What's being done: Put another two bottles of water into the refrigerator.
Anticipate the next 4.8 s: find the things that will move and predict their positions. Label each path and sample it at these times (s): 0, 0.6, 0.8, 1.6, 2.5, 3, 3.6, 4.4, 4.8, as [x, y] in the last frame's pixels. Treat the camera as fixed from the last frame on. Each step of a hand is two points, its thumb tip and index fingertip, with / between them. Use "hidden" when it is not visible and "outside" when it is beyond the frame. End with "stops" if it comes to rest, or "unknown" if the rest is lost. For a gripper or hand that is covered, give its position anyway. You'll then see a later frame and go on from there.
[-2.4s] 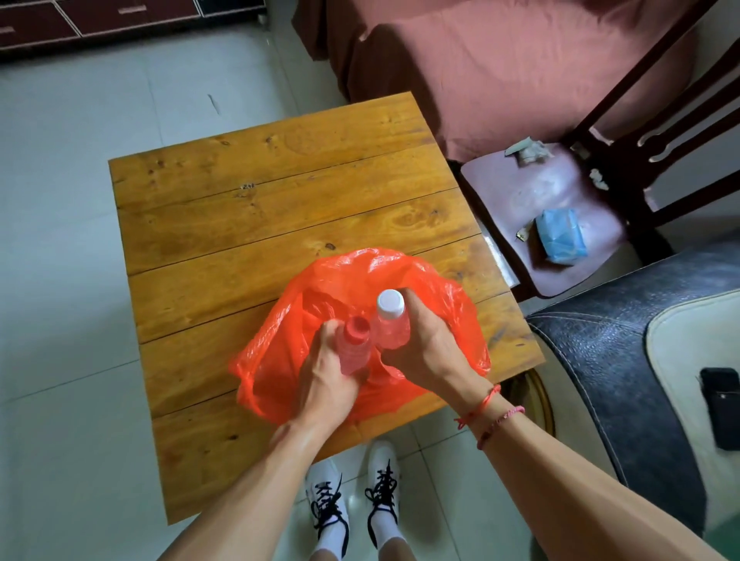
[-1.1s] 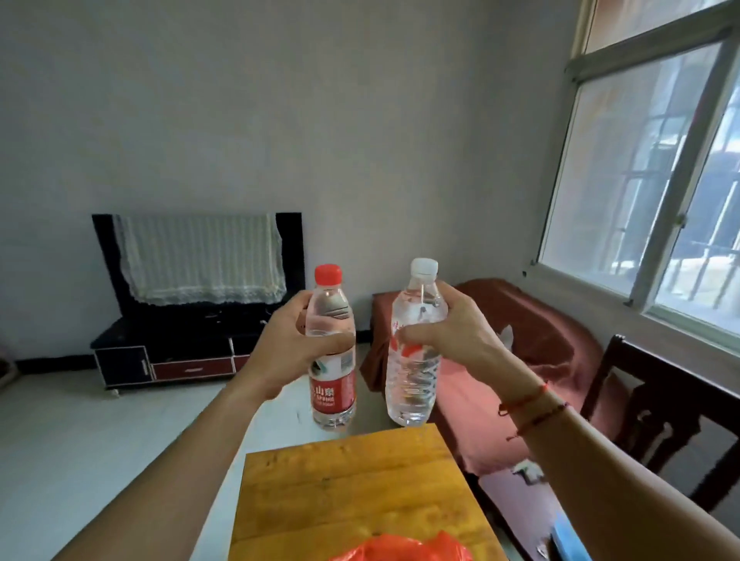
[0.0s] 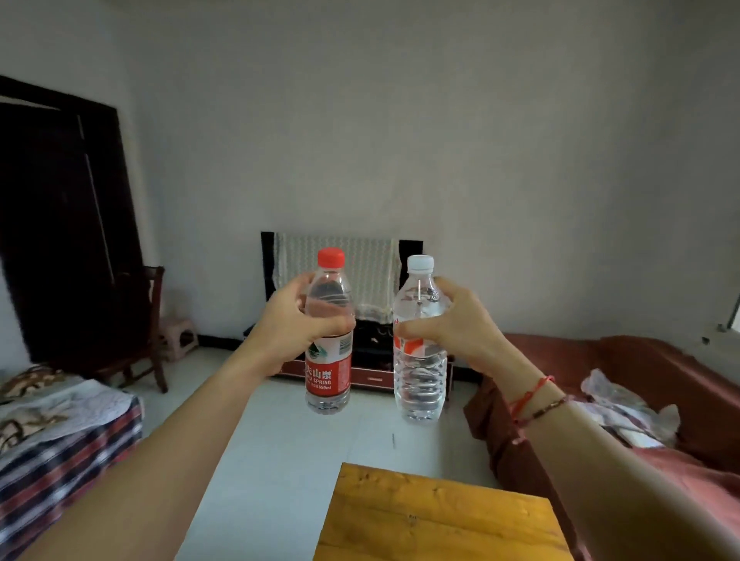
red-capped water bottle: [328, 333] outside outside hidden hidden hidden hidden hidden hidden
white-capped clear water bottle: [420, 341] [176, 396] outside hidden hidden hidden hidden hidden hidden
left hand: [352, 327]/[340, 285] [28, 444]/outside outside unknown
right hand: [397, 332]/[407, 305] [133, 406]/[139, 345] outside unknown

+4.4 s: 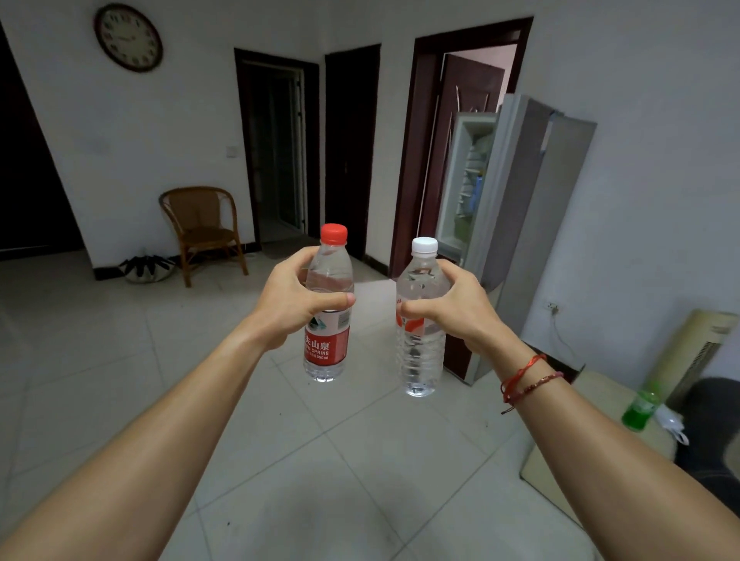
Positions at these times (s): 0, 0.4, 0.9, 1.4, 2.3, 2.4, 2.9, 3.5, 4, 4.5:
red-capped water bottle: [328, 305] [332, 259] [344, 216] [342, 201] [359, 185] [367, 182] [404, 179] [448, 187] [455, 194] [463, 200]
white-capped clear water bottle: [422, 318] [395, 264] [387, 223] [375, 210] [384, 189] [390, 188] [424, 186] [454, 194] [449, 197] [458, 207]
left hand: [353, 298]/[339, 249] [348, 253]/[341, 222] [356, 211]/[348, 192] [349, 198]/[345, 182] [365, 180]/[364, 173] [373, 178]/[372, 171] [407, 179]/[410, 172] [449, 186]/[457, 182] [453, 193]/[462, 189] [461, 201]/[470, 193]
right hand: [400, 310]/[410, 278] [379, 254]/[388, 237] [377, 215]/[382, 202] [366, 204]/[370, 193] [377, 183]/[383, 176] [384, 182]/[390, 176] [418, 182]/[425, 176] [449, 187]/[467, 188] [448, 189]/[464, 193] [458, 201]/[474, 199]

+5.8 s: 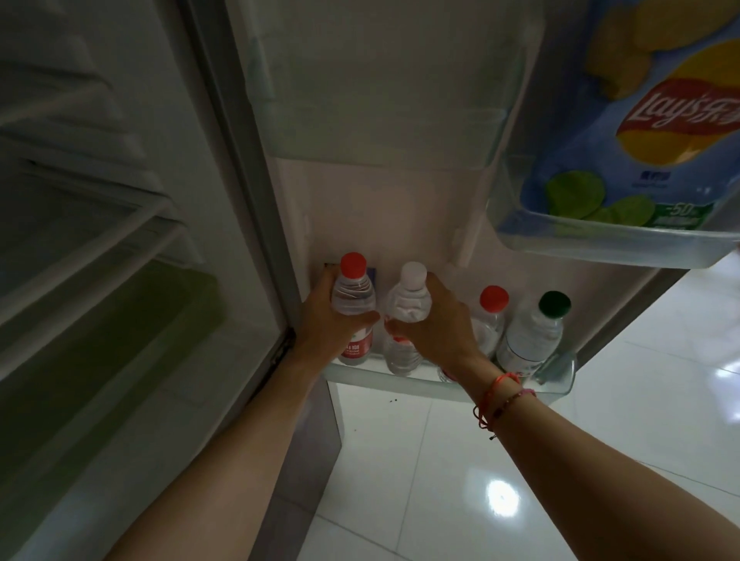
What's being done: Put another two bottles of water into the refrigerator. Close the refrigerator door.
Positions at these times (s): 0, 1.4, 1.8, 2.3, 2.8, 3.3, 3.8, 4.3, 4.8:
white-capped clear water bottle: [407, 319] [411, 330] [428, 338] stops
left hand: [379, 319]/[358, 276] [360, 323]/[326, 276] [337, 376]/[275, 301] [268, 459]/[176, 342] outside unknown
right hand: [385, 323]/[406, 288] [389, 325]/[434, 259] [414, 362]/[456, 271] [388, 414]/[429, 279] [124, 539]/[124, 323] outside unknown

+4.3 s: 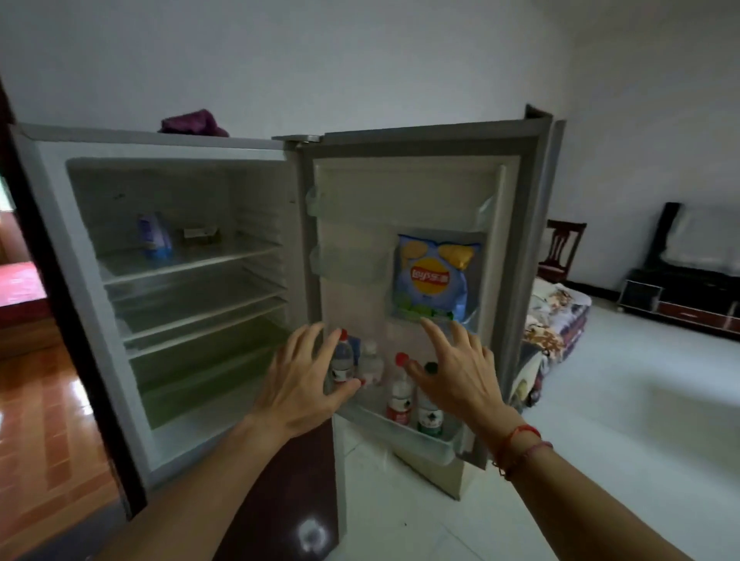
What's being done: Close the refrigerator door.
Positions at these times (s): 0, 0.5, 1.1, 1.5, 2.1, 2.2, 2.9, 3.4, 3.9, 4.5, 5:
maroon upper refrigerator door: [410, 283] [410, 283] [410, 283] [410, 283] [392, 269] [389, 271] [306, 304] [225, 284] [211, 265] [211, 262] [210, 269]
left hand: [357, 376]/[335, 326] [482, 348]/[475, 300] [540, 315]/[547, 285] [539, 308]/[542, 276] [508, 344]/[521, 304] [495, 354]/[510, 312] [316, 403]/[318, 349] [180, 386]/[150, 333] [124, 341]/[63, 304] [114, 327]/[57, 292] [88, 334]/[47, 298]
right hand: [402, 357]/[423, 313] [490, 356]/[530, 320] [487, 325]/[529, 315] [488, 339]/[524, 313] [466, 363]/[505, 340] [462, 373]/[496, 348] [310, 407]/[330, 354] [184, 381]/[197, 326] [127, 359]/[142, 311] [120, 361]/[133, 310] [128, 352]/[135, 301]

